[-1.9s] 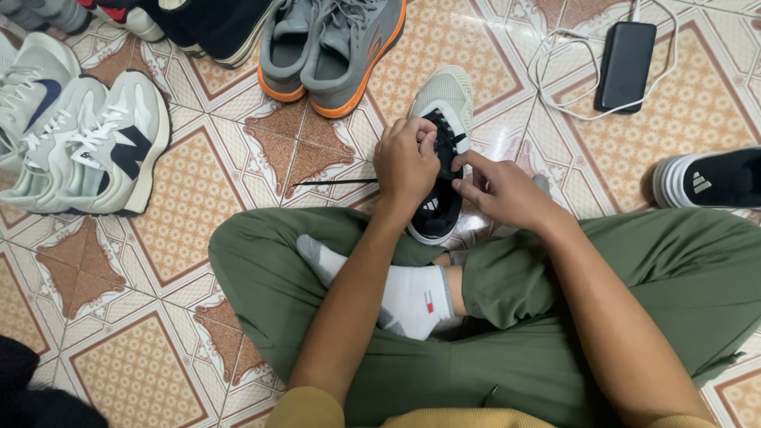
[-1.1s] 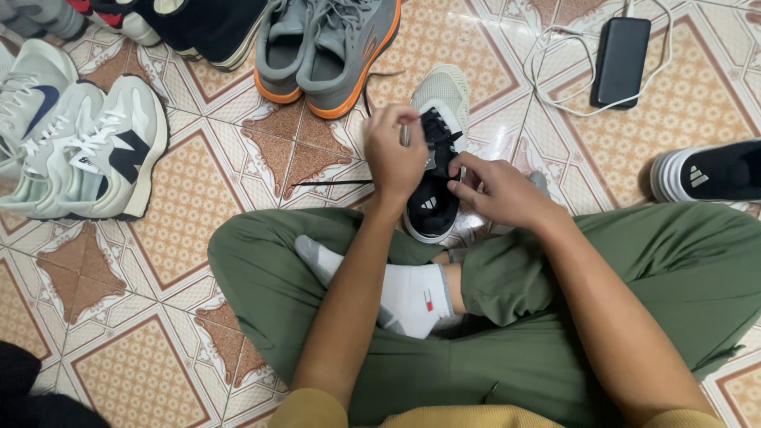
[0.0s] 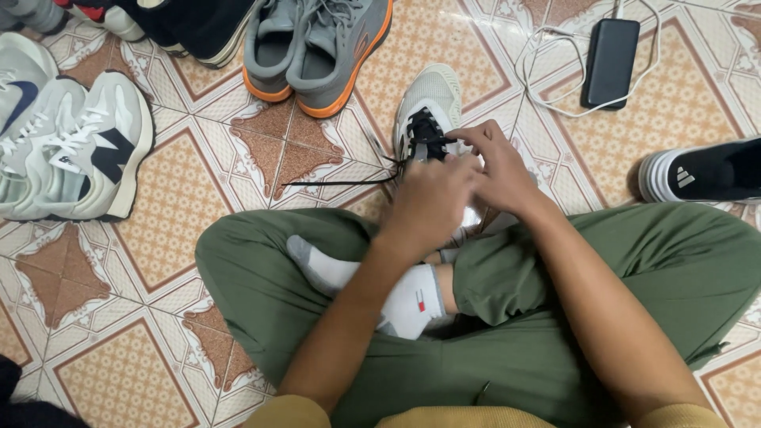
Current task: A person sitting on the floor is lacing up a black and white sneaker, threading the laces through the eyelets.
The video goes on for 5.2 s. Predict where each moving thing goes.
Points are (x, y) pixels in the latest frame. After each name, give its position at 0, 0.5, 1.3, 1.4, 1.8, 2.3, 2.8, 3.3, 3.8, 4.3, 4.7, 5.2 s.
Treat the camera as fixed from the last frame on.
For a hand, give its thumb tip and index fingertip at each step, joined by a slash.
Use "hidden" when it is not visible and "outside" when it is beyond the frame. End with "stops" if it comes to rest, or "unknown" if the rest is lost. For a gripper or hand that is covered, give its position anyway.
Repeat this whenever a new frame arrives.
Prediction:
black shoelace: (428, 140) (438, 138) (445, 136) (447, 135) (453, 134) (442, 134) (451, 134) (448, 135) (438, 133) (448, 137) stops
left hand: (468, 187)/(477, 173) (566, 292)/(554, 280) (433, 177)/(424, 156) (430, 178)/(425, 155) (416, 178)/(416, 149) (425, 180)/(415, 149) (424, 181)/(414, 148) (424, 182)/(415, 147) (427, 181)/(413, 149) (427, 182)/(416, 150) (425, 182)/(418, 146) (420, 176)/(414, 144)
right hand: (455, 160)/(450, 134) (445, 154)/(447, 143) (454, 141)/(457, 141) (455, 139)/(458, 138) (487, 118)/(485, 120) (451, 142)/(450, 132) (519, 95)/(515, 97) (468, 126)/(468, 105) (445, 141)/(449, 140) (464, 130)/(466, 133) (591, 89)/(588, 88) (499, 116)/(499, 107)

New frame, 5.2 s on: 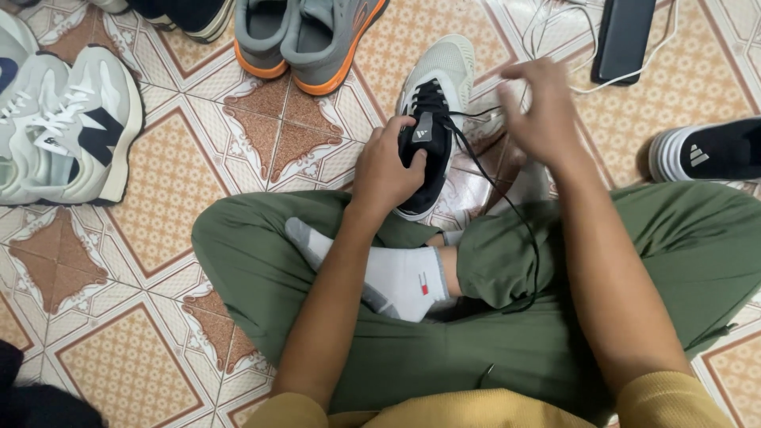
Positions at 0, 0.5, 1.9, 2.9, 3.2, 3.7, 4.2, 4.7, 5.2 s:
black shoelace: (451, 118) (440, 114) (451, 119) (430, 103) (423, 104) (422, 106) (413, 109) stops
left hand: (419, 157)/(412, 123) (408, 132)/(398, 137) (408, 135)/(415, 114) (417, 122)/(408, 127) (390, 90)/(393, 93) (385, 87)/(358, 76) (341, 74)/(301, 82) (296, 58)/(273, 75) (280, 69)/(244, 91)
right hand: (503, 91)/(503, 80) (451, 115)/(457, 116) (489, 85)/(497, 77) (453, 138)/(452, 120) stops

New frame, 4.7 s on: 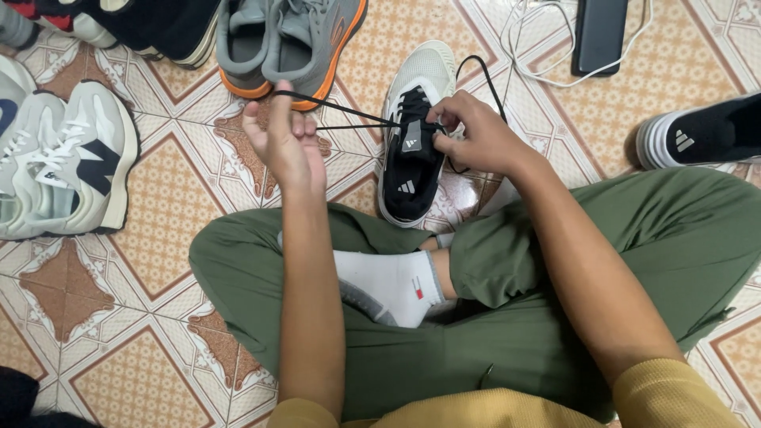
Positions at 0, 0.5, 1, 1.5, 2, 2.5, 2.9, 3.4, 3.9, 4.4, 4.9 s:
black and white sneaker: (415, 133) (416, 133) (416, 134) (418, 133) (418, 139) (427, 139) (426, 140) (433, 141) (437, 145) (441, 147) (443, 150)
black shoelace: (395, 122) (393, 124) (392, 126) (394, 119) (399, 120) (427, 113) (429, 115) (437, 113) (443, 115) (453, 122) (449, 124)
left hand: (276, 82)/(257, 98) (263, 92)/(232, 115) (251, 123)/(253, 139) (259, 147)/(261, 140) (326, 117)/(282, 117) (420, 152)/(419, 141) (420, 153)/(418, 143) (414, 153)/(412, 142) stops
right hand: (436, 142)/(436, 124) (438, 142)/(437, 124) (439, 141)/(437, 124) (442, 141)/(440, 122) (440, 143)/(431, 120) (440, 127)/(444, 123) (439, 133)/(449, 130) (445, 120)/(459, 133) (445, 113)/(472, 148) (468, 91)/(474, 127) (450, 130)/(452, 141)

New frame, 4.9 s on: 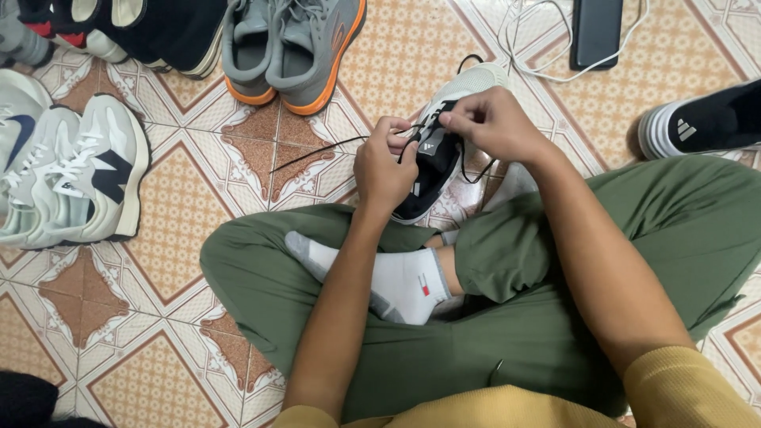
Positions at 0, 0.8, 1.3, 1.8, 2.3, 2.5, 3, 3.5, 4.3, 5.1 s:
black shoelace: (447, 115) (454, 115) (454, 115) (452, 114) (457, 115) (456, 121) (454, 122) (459, 131) (458, 132) (432, 122)
left hand: (414, 149)/(409, 133) (411, 150)/(409, 131) (412, 150)/(409, 131) (411, 149)/(409, 131) (399, 143)/(399, 132) (396, 142)/(397, 131) (390, 141)/(391, 132) (393, 140)/(392, 130) (427, 131)/(436, 110) (397, 99)/(393, 88)
right hand: (448, 121)/(450, 132) (474, 87)/(475, 99) (468, 88)/(469, 100) (474, 89)/(469, 103) (527, 72)/(527, 94) (508, 120)/(515, 127) (549, 124)/(554, 127) (589, 154)/(598, 162) (553, 119)/(551, 123) (446, 184)/(439, 162)

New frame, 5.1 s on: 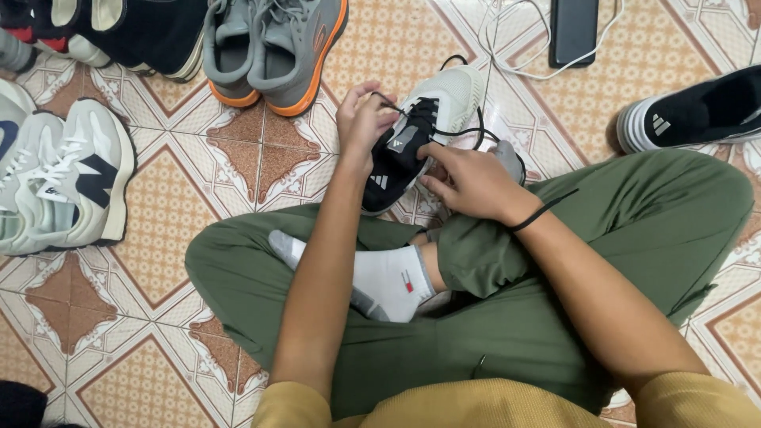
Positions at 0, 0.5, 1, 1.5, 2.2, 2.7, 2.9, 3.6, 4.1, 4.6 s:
black shoelace: (416, 118) (409, 118) (398, 119) (398, 120) (396, 122) (395, 123) (394, 124) (397, 127) stops
left hand: (382, 95)/(378, 85) (362, 85)/(353, 91) (330, 86)/(307, 82) (310, 85)/(266, 92) (253, 84)/(241, 104) (258, 93)/(213, 110) (227, 94)/(224, 114) (249, 86)/(252, 97) (248, 94)/(256, 86) (255, 88)/(260, 97)
right hand: (429, 177)/(423, 156) (429, 180)/(427, 161) (431, 180)/(428, 162) (432, 180)/(434, 166) (434, 179)/(437, 166) (436, 180)/(438, 167) (435, 178)/(438, 165) (433, 178)/(437, 167) (437, 184)/(442, 172) (444, 185)/(447, 177)

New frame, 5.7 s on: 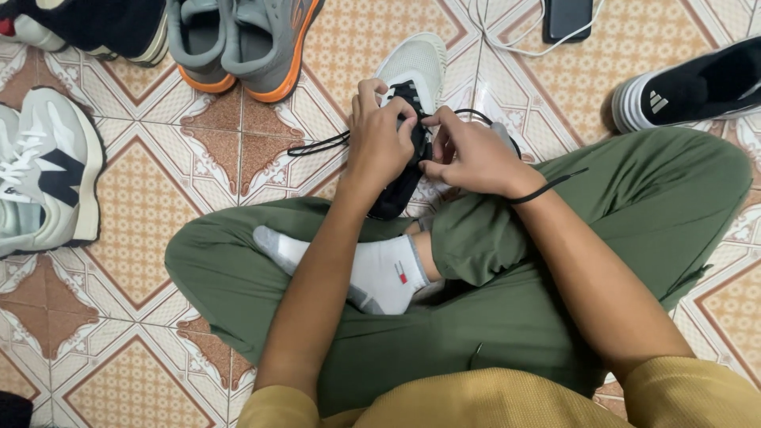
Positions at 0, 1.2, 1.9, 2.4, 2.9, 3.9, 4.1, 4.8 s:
black shoelace: (415, 114) (417, 114) (413, 115) (412, 114) (406, 112) (403, 105) stops
left hand: (413, 123)/(408, 123) (414, 122)/(420, 109) (413, 122)/(411, 106) (413, 118)/(412, 114) (398, 100)/(394, 98) (382, 97)/(372, 75) (400, 101)/(379, 82) (380, 79)/(356, 84)

